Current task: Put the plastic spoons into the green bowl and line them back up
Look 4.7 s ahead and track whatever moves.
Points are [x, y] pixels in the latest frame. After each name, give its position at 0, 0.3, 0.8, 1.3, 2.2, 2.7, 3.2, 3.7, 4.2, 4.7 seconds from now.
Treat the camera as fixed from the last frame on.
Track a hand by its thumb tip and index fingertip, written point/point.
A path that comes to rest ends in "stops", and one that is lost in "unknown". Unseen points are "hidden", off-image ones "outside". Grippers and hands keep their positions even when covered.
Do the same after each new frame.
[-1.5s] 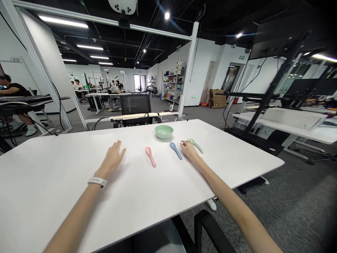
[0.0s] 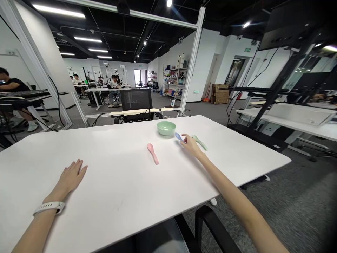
blue plastic spoon: [180, 138] [172, 124] [172, 127] [171, 129] [171, 129] [185, 130] [200, 131] [183, 140] [180, 141] [179, 140]
green plastic spoon: [200, 143] [200, 143] [200, 143] [200, 143] [200, 143] [199, 142] [198, 142] [180, 144] [178, 144] [178, 143]
right hand: [181, 141]/[180, 135] [173, 125]/[174, 122] [169, 125]/[170, 124] [183, 143]/[180, 141] [174, 125]/[173, 126] unknown

